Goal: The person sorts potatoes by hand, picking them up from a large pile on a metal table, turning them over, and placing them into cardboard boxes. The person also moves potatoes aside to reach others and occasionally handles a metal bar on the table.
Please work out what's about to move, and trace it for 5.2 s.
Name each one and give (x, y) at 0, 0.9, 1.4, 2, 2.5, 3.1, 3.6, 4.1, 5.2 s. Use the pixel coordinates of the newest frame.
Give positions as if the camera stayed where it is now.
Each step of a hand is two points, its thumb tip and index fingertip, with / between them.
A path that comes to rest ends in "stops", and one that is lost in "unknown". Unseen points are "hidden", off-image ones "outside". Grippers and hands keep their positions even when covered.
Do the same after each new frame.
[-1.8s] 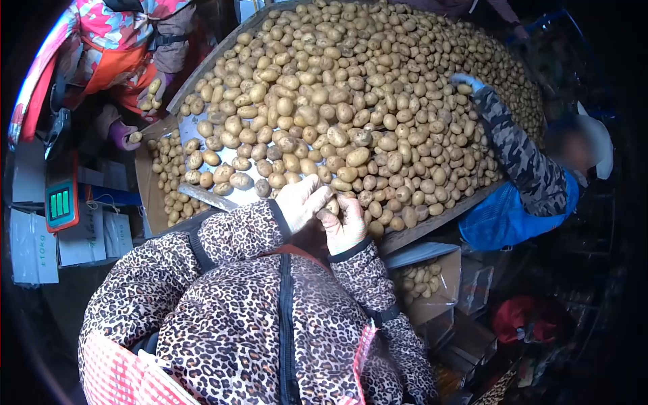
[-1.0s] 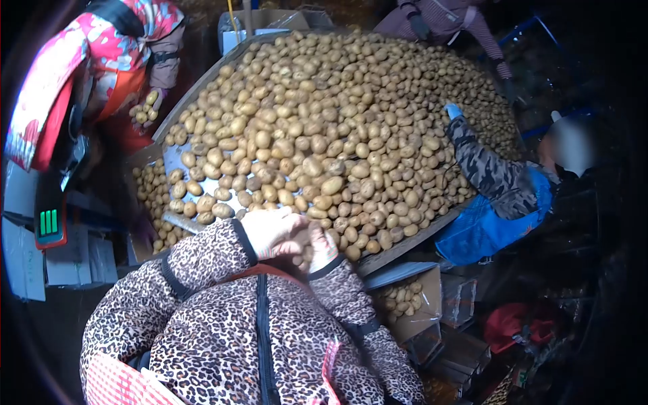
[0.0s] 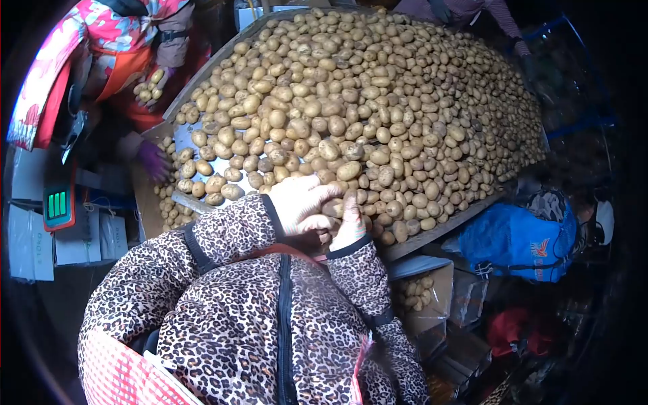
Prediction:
small yellow potato: hidden hidden hidden (451, 185) (473, 299) hidden hidden hidden hidden
tan potato: hidden hidden hidden hidden hidden (459, 190) (442, 181) (435, 312) hidden
left hand: (329, 219)/(334, 190) (307, 173)/(307, 165) (304, 191)/(302, 192) (306, 186)/(305, 190) (334, 223)/(331, 226) (294, 201)/(293, 201) (305, 195)/(303, 198) (338, 232)/(334, 239) (242, 208)/(245, 204)
right hand: (351, 192)/(322, 205) (354, 185)/(360, 183) (419, 185)/(417, 175) (442, 184)/(450, 179) (478, 298)/(471, 291) (456, 190)/(458, 188) (444, 182)/(437, 175) (449, 313)/(447, 304) (341, 184)/(344, 164)

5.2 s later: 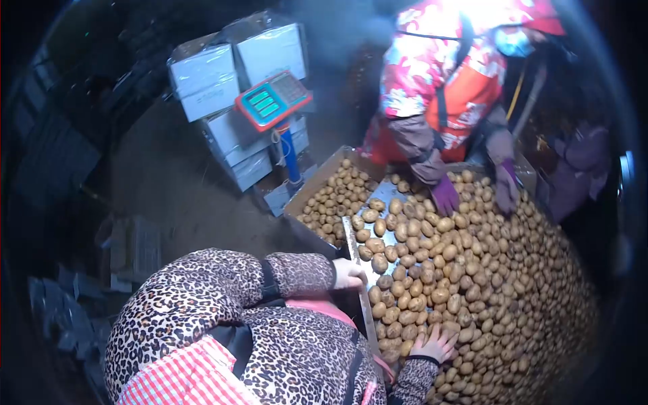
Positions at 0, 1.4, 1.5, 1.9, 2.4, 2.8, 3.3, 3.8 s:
handful of yellow potatoes: hidden hidden hidden hidden hidden hidden (388, 273) (397, 305)
left hand: (357, 284)/(361, 283) (314, 234)/(313, 237) (317, 243)/(316, 245) (366, 277)/(377, 276) (391, 276)/(411, 276) (371, 256)/(383, 256) (381, 269)/(392, 273) (400, 294)/(404, 299)
right hand: (423, 337)/(439, 328) (392, 303)/(412, 293) (386, 312)/(396, 298) (419, 362)/(425, 354) (407, 367)/(414, 361) (414, 312)/(420, 309) (440, 378)/(449, 375) (464, 382)/(447, 374)

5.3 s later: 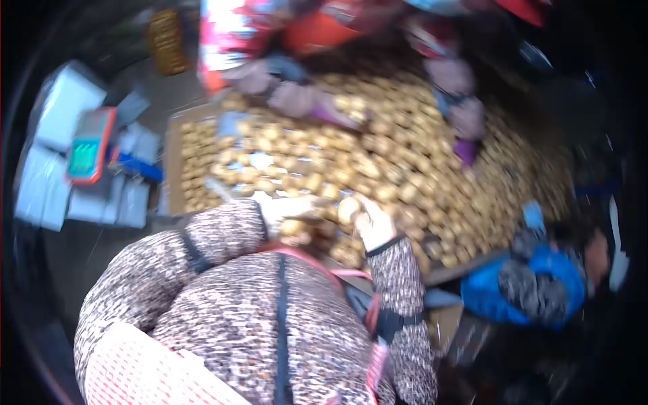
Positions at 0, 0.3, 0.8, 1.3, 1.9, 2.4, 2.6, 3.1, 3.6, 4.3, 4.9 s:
handful of yellow potatoes: (297, 230) (210, 184) hidden hidden hidden hidden hidden hidden hidden hidden hidden
round tan potato: hidden hidden hidden hidden hidden hidden hidden hidden (417, 205) (359, 227) (370, 231)
left hand: (313, 206)/(325, 208) (200, 163)/(221, 169) (236, 188)/(246, 193) (273, 200)/(279, 198) (276, 218)/(282, 213) (286, 208)/(289, 209) (291, 203)/(295, 204) (292, 203)/(297, 203) (317, 200)/(321, 200) (359, 233)/(358, 213) (295, 232)/(300, 227)
right hand: (360, 214)/(358, 201) (365, 214)/(363, 202) (431, 228)/(439, 222) (399, 194)/(415, 178) (344, 236)/(345, 220) (412, 199)/(419, 189) (383, 197)/(389, 185) (429, 218)/(429, 210) (418, 200)/(417, 199) (373, 226)/(359, 214) (385, 227)/(376, 214)

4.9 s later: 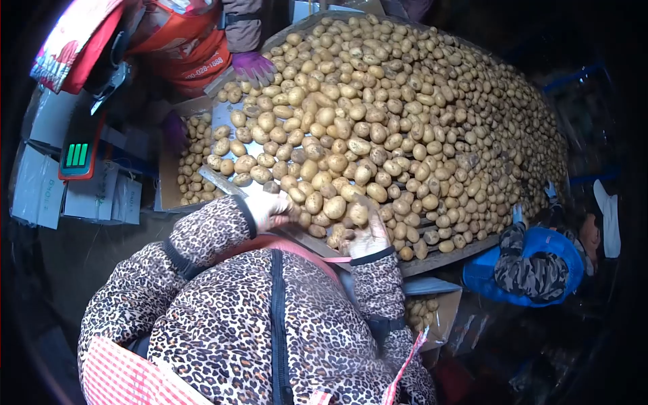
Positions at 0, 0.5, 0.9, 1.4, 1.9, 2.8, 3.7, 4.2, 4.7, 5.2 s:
large dirt-patched potato: hidden hidden hidden hidden (409, 178) (330, 186) hidden hidden hidden hidden
dirt-patched potato: hidden hidden hidden hidden hidden hidden hidden (442, 191) (423, 199) (328, 206)
left hand: (283, 216)/(288, 211) (266, 223)/(267, 204) (283, 213)/(284, 197) (285, 214)/(287, 206) (367, 186)/(381, 157) (328, 166)/(331, 178) (310, 204)/(306, 198) (297, 195)/(297, 193) (311, 194)/(312, 189) (326, 182)/(321, 183)
right hand: (374, 209)/(364, 197) (407, 162)/(422, 157) (344, 202)/(354, 176) (480, 149)/(487, 145) (425, 170)/(410, 160) (349, 178)/(339, 170) (427, 239)/(443, 232) (438, 200)/(444, 194) (410, 206)/(426, 190) (318, 221)/(334, 186)

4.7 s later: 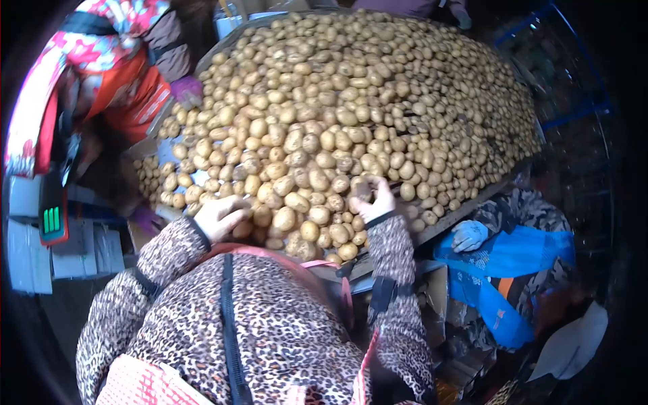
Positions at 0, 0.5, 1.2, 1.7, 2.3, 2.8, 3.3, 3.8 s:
dirt-patched potato: (362, 189) (259, 223) hidden hidden hidden hidden hidden hidden
small oval potato: hidden hidden hidden (381, 227) (382, 311) (481, 341) hidden hidden
golden oval potato: hidden hidden (367, 233) (367, 233) (367, 233) (367, 233) (367, 233) (366, 270)
left hand: (243, 215)/(247, 208) (251, 203)/(250, 203) (263, 226)/(277, 202) (250, 219)/(261, 206) (288, 245)/(297, 240) (289, 247)/(301, 248) (269, 247)/(281, 244) (240, 248)/(249, 242)
right hand: (349, 199)/(364, 179) (256, 237)/(259, 205) (300, 210)/(304, 199) (378, 239)/(386, 219) (396, 304)/(390, 297) (481, 352)/(479, 343) (373, 247)/(385, 234) (377, 275)/(373, 252)

